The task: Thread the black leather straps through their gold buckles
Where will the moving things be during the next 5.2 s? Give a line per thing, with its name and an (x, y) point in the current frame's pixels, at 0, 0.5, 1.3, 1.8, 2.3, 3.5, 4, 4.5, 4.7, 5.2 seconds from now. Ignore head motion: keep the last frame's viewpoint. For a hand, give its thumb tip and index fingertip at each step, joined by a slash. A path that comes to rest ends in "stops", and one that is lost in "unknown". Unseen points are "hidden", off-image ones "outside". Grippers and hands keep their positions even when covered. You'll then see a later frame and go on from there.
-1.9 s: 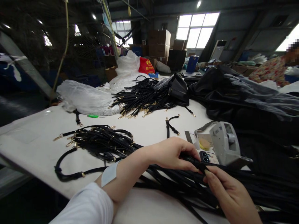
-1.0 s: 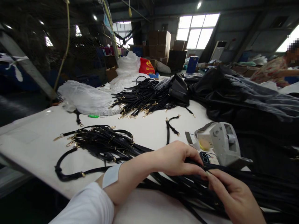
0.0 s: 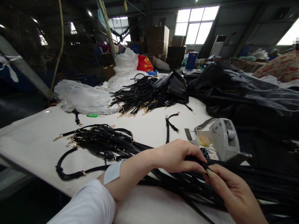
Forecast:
long black leather strap: hidden hidden hidden hidden hidden hidden hidden (169, 121) (175, 138) (157, 137)
left hand: (206, 175)/(206, 166) (211, 177)/(209, 165) (210, 180)/(210, 166) (210, 175)/(211, 164) (212, 180)/(213, 168) (103, 119)/(103, 111) (146, 111)/(143, 109) (168, 143)/(164, 150) (184, 173)/(175, 173) (151, 134)/(143, 141)
right hand: (209, 174)/(206, 183) (211, 168)/(206, 180) (211, 168)/(211, 182) (213, 169)/(214, 182) (211, 172)/(211, 183) unknown

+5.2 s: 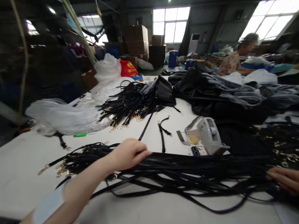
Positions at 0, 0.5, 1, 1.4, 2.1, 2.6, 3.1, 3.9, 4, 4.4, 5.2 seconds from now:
long black leather strap: (156, 155) (193, 176) (195, 159) (196, 165) (191, 152) (188, 155) (187, 159) (205, 166) (202, 163) (202, 163) (196, 162)
short black strap with gold buckle: (163, 138) (163, 138) (163, 138) (163, 138) (177, 146) (178, 146) (179, 151) (181, 159) (183, 163) stops
left hand: (151, 154)/(144, 161) (183, 176)/(179, 184) (179, 176)/(173, 177) (165, 153)/(171, 150) (177, 151)/(180, 151) (182, 147)/(179, 151) (188, 155)/(183, 161) (184, 164)/(182, 167) (186, 168)/(183, 168) (185, 162)/(181, 167) (189, 164)/(183, 169)

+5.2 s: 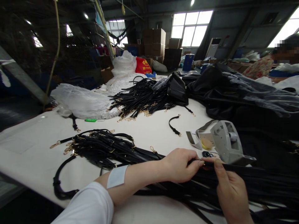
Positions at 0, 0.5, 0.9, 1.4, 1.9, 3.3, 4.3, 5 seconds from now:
long black leather strap: (211, 164) (212, 164) (210, 163) (217, 167) (213, 177) (230, 169) (228, 167) (227, 167)
left hand: (202, 164)/(194, 169) (201, 161)/(195, 166) (201, 164)/(195, 167) (199, 167)/(193, 167) (200, 168)/(195, 167) (200, 167)/(204, 158) (198, 163)/(204, 160) (202, 163)/(202, 157)
right hand: (213, 162)/(203, 160) (212, 163)/(203, 168) (213, 165)/(203, 162) (210, 165)/(205, 160) (204, 170)/(201, 162) (224, 162)/(214, 162) (217, 166)/(215, 160) (219, 165)/(217, 159)

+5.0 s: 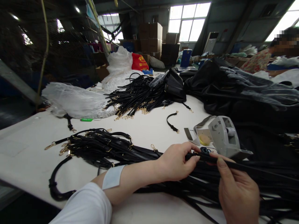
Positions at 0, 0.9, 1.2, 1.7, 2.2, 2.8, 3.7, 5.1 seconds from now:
long black leather strap: (224, 162) (223, 167) (229, 166) (226, 170) (214, 164) (213, 165) (207, 163) (210, 162)
short black strap with gold buckle: (191, 156) (193, 160) stops
left hand: (199, 159)/(199, 153) (198, 166)/(201, 155) (206, 172)/(202, 161) (207, 173)/(203, 163) (204, 166)/(206, 159) (209, 172)/(206, 162) (205, 169)/(202, 159) (210, 169)/(204, 162)
right hand: (216, 161)/(214, 155) (227, 164)/(212, 157) (244, 160)/(236, 151) (287, 173)/(234, 164) (216, 162)/(218, 176) (214, 162)/(212, 168) (207, 164)/(205, 170) (210, 167)/(211, 177)

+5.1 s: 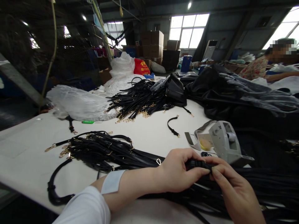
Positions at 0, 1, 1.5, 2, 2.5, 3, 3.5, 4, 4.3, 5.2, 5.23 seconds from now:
long black leather strap: (212, 167) (218, 171) (213, 172) (212, 172) (213, 171) (213, 174) (214, 172) (211, 177) (209, 178) (199, 156) (200, 157)
short black strap with gold buckle: (194, 164) (197, 165) (196, 167) (195, 167) (196, 167) (198, 171) (196, 168) (194, 167) (193, 167) (189, 168) (190, 168)
left hand: (211, 174)/(205, 167) (213, 177)/(207, 167) (215, 183)/(209, 170) (215, 184)/(209, 172) (215, 179)/(208, 170) (216, 185)/(210, 173) (215, 180)/(207, 171) (210, 178)/(205, 169) (207, 172)/(203, 170) (182, 135)/(169, 142) (182, 135)/(170, 142)
right hand: (211, 172)/(212, 182) (219, 174)/(218, 183) (212, 175)/(209, 182) (212, 174)/(208, 179) (212, 171)/(210, 175) (212, 173)/(211, 178) (209, 172)/(209, 172) (202, 175)/(201, 165) (202, 172)/(200, 169) (212, 172)/(214, 165) (212, 171)/(215, 164)

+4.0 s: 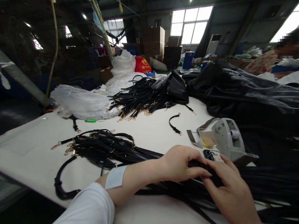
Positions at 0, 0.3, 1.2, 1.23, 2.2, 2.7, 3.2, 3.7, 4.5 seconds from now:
long black leather strap: (213, 174) (211, 176) (201, 154) (202, 154) (209, 164) (205, 169) (207, 172) stops
short black strap with gold buckle: (196, 164) (195, 165) (191, 165) (191, 166) (190, 158) (190, 160) (190, 163) (193, 163) (194, 164)
left hand: (212, 176)/(207, 167) (209, 170)/(205, 168) (184, 132)/(170, 139) (183, 133)/(171, 140) (191, 165)/(193, 161) (197, 171)/(198, 162) (202, 181)/(200, 170) (206, 178)/(203, 168) (207, 178)/(207, 167)
right hand: (204, 172)/(203, 162) (204, 170)/(202, 167) (214, 169)/(216, 162) (214, 169)/(217, 161) (215, 173)/(209, 162) (211, 169)/(208, 181) (216, 167)/(211, 175) (210, 163)/(213, 179) (209, 168)/(210, 181)

